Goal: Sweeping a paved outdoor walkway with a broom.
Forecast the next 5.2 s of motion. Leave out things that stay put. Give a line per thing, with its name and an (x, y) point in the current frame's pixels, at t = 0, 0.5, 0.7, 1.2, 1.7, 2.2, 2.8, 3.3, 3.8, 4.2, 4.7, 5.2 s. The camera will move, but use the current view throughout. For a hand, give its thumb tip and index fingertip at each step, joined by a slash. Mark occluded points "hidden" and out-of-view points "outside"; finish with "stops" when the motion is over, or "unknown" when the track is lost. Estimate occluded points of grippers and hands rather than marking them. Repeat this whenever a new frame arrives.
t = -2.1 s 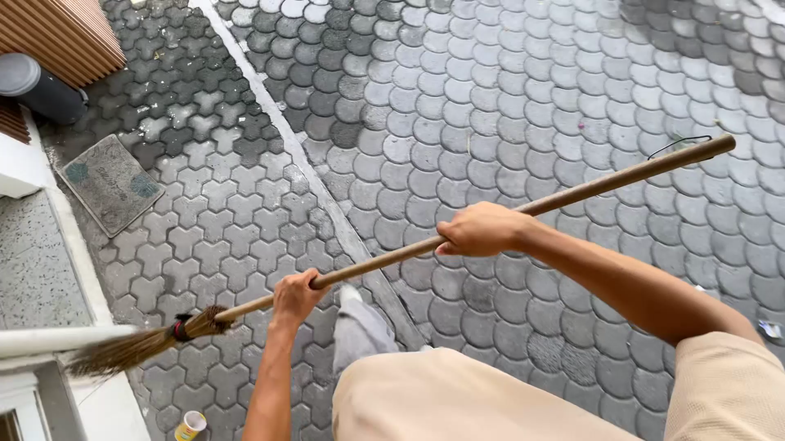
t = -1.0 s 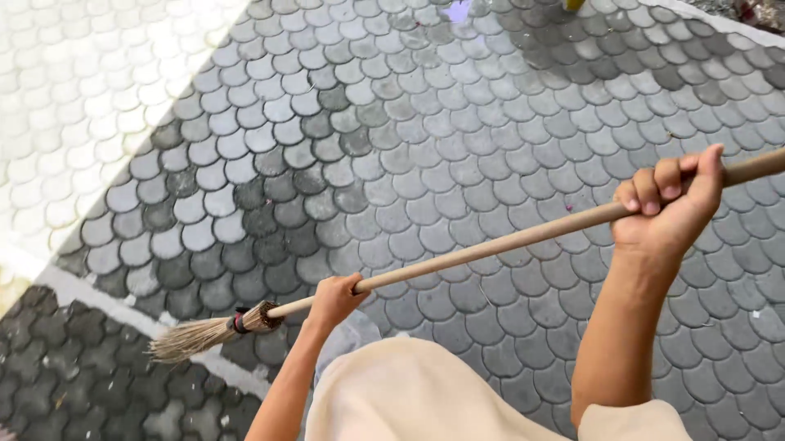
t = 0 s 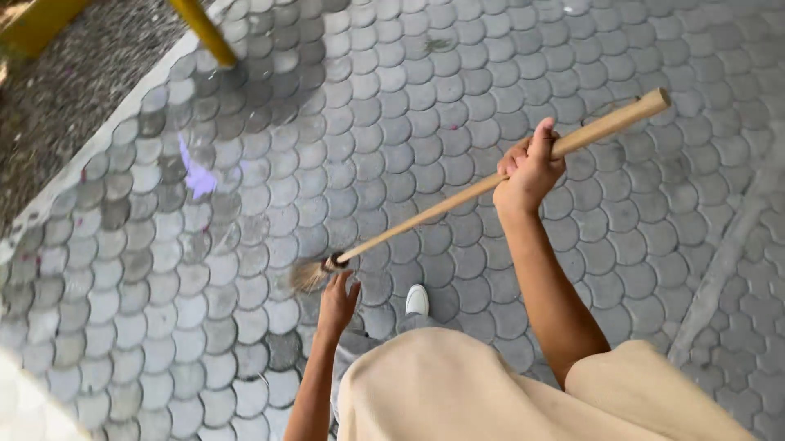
stick broom with long wooden handle: (429, 213) (404, 293) (372, 376) outside (368, 377) (274, 291) (240, 134) (248, 13) outside outside outside (150, 4)
left hand: (358, 285)/(353, 273) (353, 315)/(363, 284) (344, 350)/(355, 327) (389, 362)/(398, 351) (379, 345)/(390, 341) (304, 290)/(315, 286) (275, 171)/(280, 163) (270, 80)/(277, 77) (328, 15)/(329, 10) (243, 31)/(248, 28) (313, 34)/(318, 31) (181, 58)/(184, 53)
right hand: (555, 121)/(537, 154) (496, 283)/(465, 302) outside outside outside outside (19, 38)/(50, 48) outside outside outside outside outside

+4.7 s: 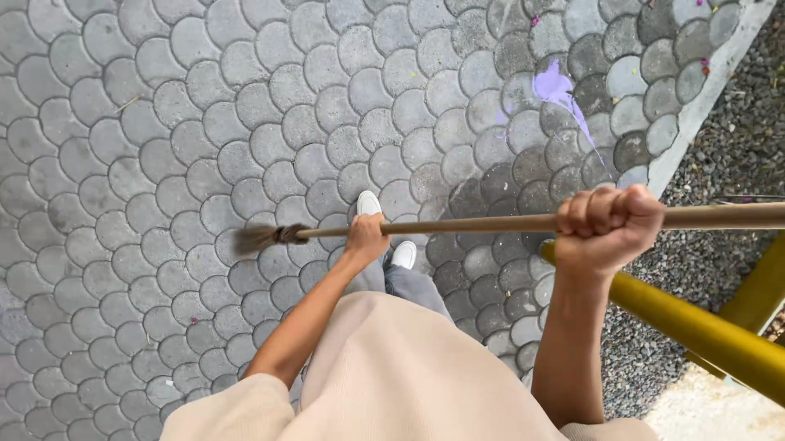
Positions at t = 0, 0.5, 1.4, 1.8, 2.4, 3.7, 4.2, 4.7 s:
stick broom with long wooden handle: (423, 227) (600, 144) (707, 177) (666, 201) (549, 211) (527, 9) outside hidden
left hand: (394, 227)/(387, 230) (560, 129)/(556, 134) (643, 165)/(641, 168) (603, 167)/(587, 174) (487, 208)/(482, 212) (490, 31)/(486, 38) outside (342, 26)/(333, 27)
right hand: (646, 195)/(640, 234) outside outside outside outside outside outside unknown

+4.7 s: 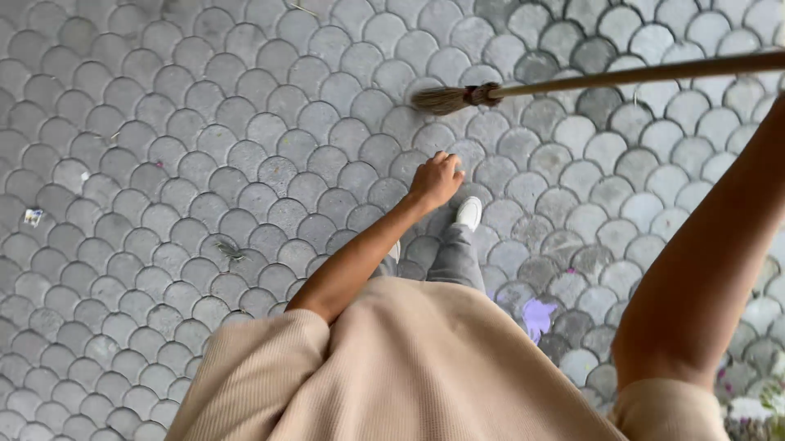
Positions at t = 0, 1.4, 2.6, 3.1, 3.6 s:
stick broom with long wooden handle: hidden (479, 197) (430, 215) (466, 101) (397, 174)
left hand: (461, 176)/(457, 168) (494, 292)/(498, 306) (469, 266)/(480, 282) (476, 144)/(491, 157) (416, 202)/(430, 211)

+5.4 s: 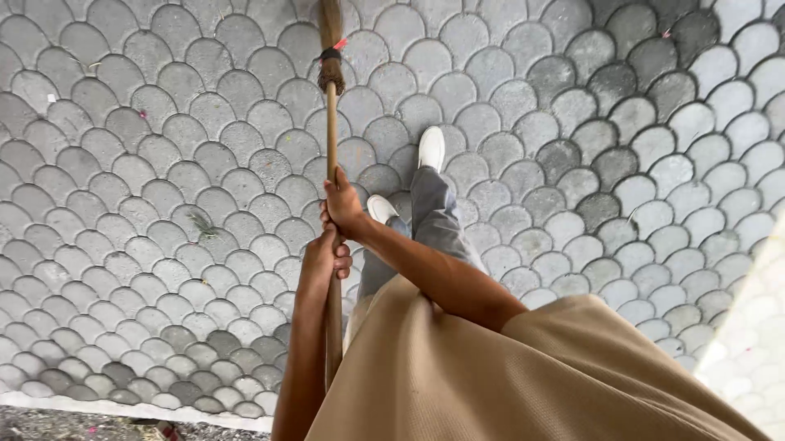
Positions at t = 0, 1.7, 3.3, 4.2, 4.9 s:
stick broom with long wooden handle: (332, 178) (338, 66) outside outside outside
left hand: (338, 221)/(351, 237) (349, 106)/(365, 126) outside outside outside
right hand: (338, 175)/(338, 171) (337, 81)/(338, 77) outside outside outside

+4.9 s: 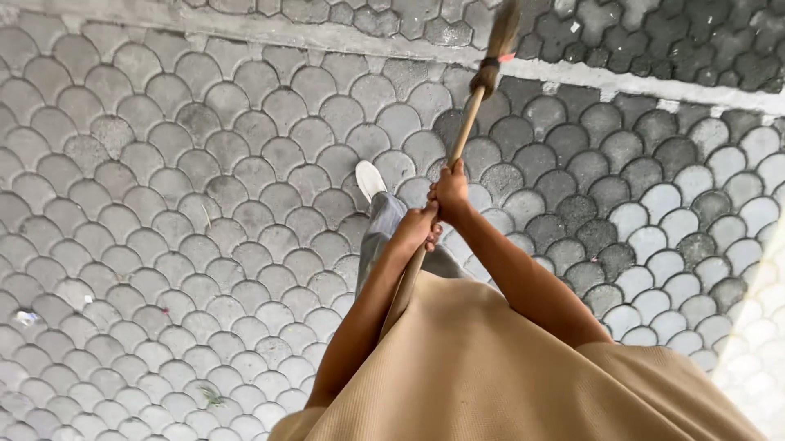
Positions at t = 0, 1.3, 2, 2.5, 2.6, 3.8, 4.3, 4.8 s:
stick broom with long wooden handle: (453, 165) (252, 114) (429, 56) (496, 65) (508, 66) (323, 12) outside outside
left hand: (433, 204)/(438, 221) (249, 149)/(264, 167) (433, 47)/(434, 58) (496, 59)/(499, 78) (501, 58)/(507, 77) (318, 14)/(325, 25) outside outside
right hand: (443, 168)/(452, 160) (244, 128)/(253, 115) (470, 133)/(474, 137) (524, 89)/(523, 107) (518, 75)/(516, 76) outside/(342, 3) outside outside

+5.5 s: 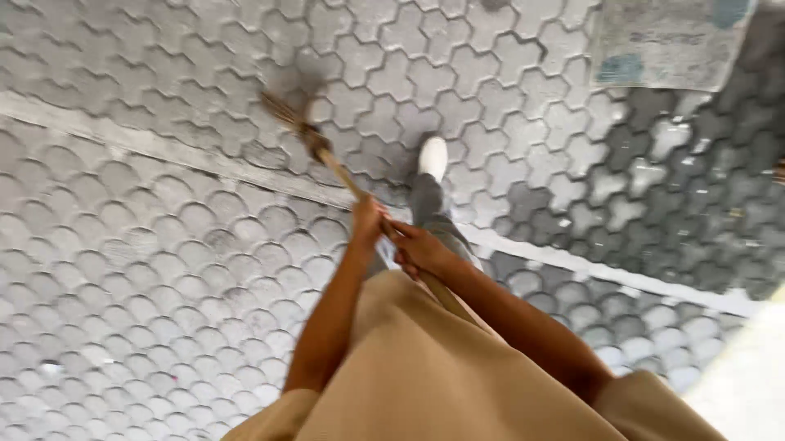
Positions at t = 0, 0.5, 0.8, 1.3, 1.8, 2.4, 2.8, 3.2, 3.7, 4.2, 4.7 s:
stick broom with long wooden handle: (380, 220) (537, 108) (413, 153) (490, 53) (331, 73) (362, 31) (350, 10) (359, 86) (444, 54) (345, 140) (438, 65)
left hand: (379, 198)/(386, 206) (528, 88)/(528, 97) (401, 128)/(414, 141) (486, 32)/(489, 46) (351, 77)/(345, 77) (364, 32)/(367, 32) (358, 14)/(362, 10) (388, 98)/(373, 86) (447, 43)/(450, 55) (329, 125)/(339, 134) (435, 37)/(436, 54)
right hand: (399, 239)/(394, 225) (547, 118)/(543, 102) (435, 158)/(429, 146) (499, 50)/(499, 39) (344, 58)/(340, 49) (350, 17)/(348, 5) (352, 3)/outside (356, 70)/(348, 63) (436, 35)/(437, 28) (355, 141)/(350, 127) (438, 79)/(440, 66)

